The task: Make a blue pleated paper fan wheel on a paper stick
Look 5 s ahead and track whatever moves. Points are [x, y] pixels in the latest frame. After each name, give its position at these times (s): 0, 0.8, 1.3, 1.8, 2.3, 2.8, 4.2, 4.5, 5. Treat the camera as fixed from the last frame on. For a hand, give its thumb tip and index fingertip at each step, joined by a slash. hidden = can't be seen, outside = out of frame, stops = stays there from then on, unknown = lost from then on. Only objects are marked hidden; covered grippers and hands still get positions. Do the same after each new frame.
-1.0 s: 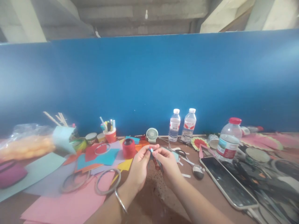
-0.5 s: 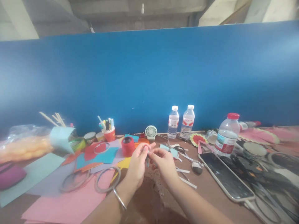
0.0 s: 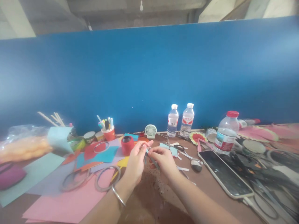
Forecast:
blue pleated paper fan with paper stick handles: [151, 158] [149, 160] [148, 148] [146, 146] [150, 147] [149, 154] [152, 149] [148, 147] [137, 152]
left hand: [147, 144]/[149, 147] [145, 142]/[147, 146] [147, 143]/[148, 140] [149, 145]/[147, 140] [154, 149]/[153, 145] [152, 150]/[157, 144] [146, 148]/[148, 146] [138, 142]/[138, 135] [137, 138]/[136, 138]
right hand: [149, 153]/[149, 155] [146, 155]/[149, 156] [152, 150]/[150, 148] [151, 152]/[149, 153] [154, 147]/[152, 147] [155, 148]/[149, 144] [160, 146]/[158, 140] [152, 147]/[151, 144] [143, 160]/[141, 160]

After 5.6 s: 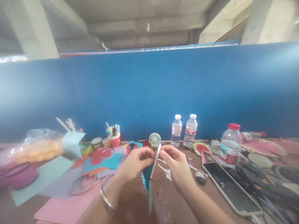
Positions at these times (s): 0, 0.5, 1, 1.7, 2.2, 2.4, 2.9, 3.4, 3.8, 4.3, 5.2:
blue pleated paper fan with paper stick handles: [148, 175] [159, 154] [153, 181] [162, 142] [161, 145] [161, 145] [155, 148] [141, 144] [161, 145] [163, 147] [165, 166]
white tape backing strip: hidden hidden hidden hidden hidden hidden hidden hidden [161, 153] [184, 137] hidden
left hand: [156, 159]/[155, 160] [151, 160]/[155, 163] [152, 153]/[153, 158] [158, 161]/[157, 168] [159, 162]/[158, 167] [158, 162]/[157, 167] [155, 162]/[155, 165] [152, 164]/[153, 168] [150, 163]/[151, 165] [146, 157]/[141, 157] [154, 162]/[154, 163]
right hand: [161, 151]/[159, 153] [162, 152]/[159, 153] [157, 159]/[156, 159] [166, 163]/[162, 163] [164, 165]/[160, 164] [163, 166]/[159, 164] [163, 165]/[157, 163] [159, 162]/[156, 164] [166, 151]/[167, 156] [192, 133]/[192, 136] [159, 162]/[155, 165]

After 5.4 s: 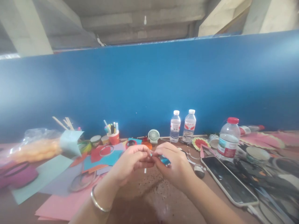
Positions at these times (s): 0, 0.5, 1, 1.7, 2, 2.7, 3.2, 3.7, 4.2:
blue pleated paper fan with paper stick handles: [164, 161] [161, 172] [159, 166] [163, 170] [159, 166] [163, 168] [156, 158] [164, 168] [160, 156]
left hand: [150, 153]/[152, 157] [151, 160]/[151, 166] [149, 153]/[146, 159] [150, 153]/[145, 160] [147, 149]/[142, 156] [146, 148]/[141, 156] [144, 148]/[139, 154] [145, 149]/[139, 155] [141, 144]/[138, 150]
right hand: [158, 157]/[154, 159] [154, 164]/[155, 165] [153, 160]/[153, 162] [153, 158]/[153, 158] [153, 159]/[154, 156] [156, 158]/[154, 156] [154, 161]/[152, 157] [157, 158]/[155, 156] [157, 160]/[153, 154]

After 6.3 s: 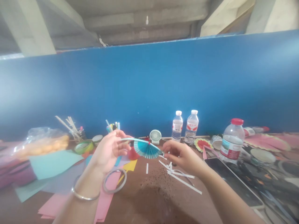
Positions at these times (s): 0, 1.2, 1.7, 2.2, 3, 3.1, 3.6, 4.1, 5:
blue pleated paper fan with paper stick handles: [146, 149] [148, 156] [149, 159] [150, 158] [153, 158] [153, 158] [155, 160] [155, 162] [155, 166]
right hand: [168, 155]/[164, 154] [163, 146]/[163, 145] [164, 146]/[164, 144] [162, 147]/[159, 148] [165, 146]/[167, 147] [164, 147]/[167, 147] [160, 151]/[164, 144] [159, 152]/[161, 144] [159, 153]/[157, 146]

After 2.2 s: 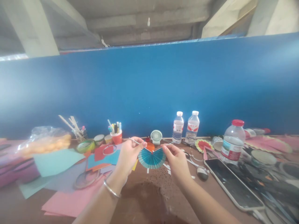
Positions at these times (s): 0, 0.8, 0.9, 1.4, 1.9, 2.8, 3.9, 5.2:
blue pleated paper fan with paper stick handles: [152, 157] [154, 157] [154, 157] [156, 159] [156, 161] [156, 165] [156, 165] [154, 168]
left hand: [146, 141]/[144, 143] [150, 144]/[148, 143] [150, 145]/[148, 142] [153, 146]/[150, 144] [154, 148]/[153, 145] [156, 150]/[153, 146] [156, 152]/[154, 147] [153, 148]/[154, 152]
right hand: [164, 146]/[161, 147] [166, 146]/[168, 146] [165, 146]/[168, 146] [161, 150]/[166, 144] [161, 151]/[162, 144] [160, 152]/[159, 146] [160, 153]/[158, 147] [159, 156]/[153, 150]

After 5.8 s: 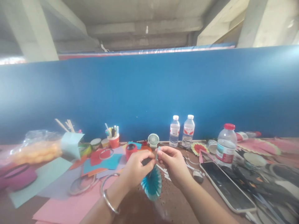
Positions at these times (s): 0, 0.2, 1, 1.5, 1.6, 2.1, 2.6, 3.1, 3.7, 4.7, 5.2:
blue pleated paper fan with paper stick handles: [152, 182] [151, 183] [143, 168] [143, 147] [142, 146] [145, 148] [145, 150] [143, 149] [150, 153] [151, 141] [151, 143]
left hand: [154, 160]/[158, 164] [154, 159]/[156, 166] [150, 158]/[152, 158] [136, 143]/[137, 133] [135, 142]/[130, 131] [142, 148]/[143, 145] [146, 152]/[144, 145] [145, 150]/[142, 144] [150, 156]/[148, 148] [127, 139]/[130, 140] [155, 179]/[156, 182]
right hand: [158, 152]/[158, 153] [159, 152]/[160, 156] [156, 158]/[153, 156] [164, 149]/[165, 147] [163, 150]/[166, 148] [154, 161]/[154, 166] [152, 164]/[154, 171] [157, 160]/[154, 156] [159, 160]/[157, 162] [159, 159]/[158, 164] [163, 156]/[163, 158]

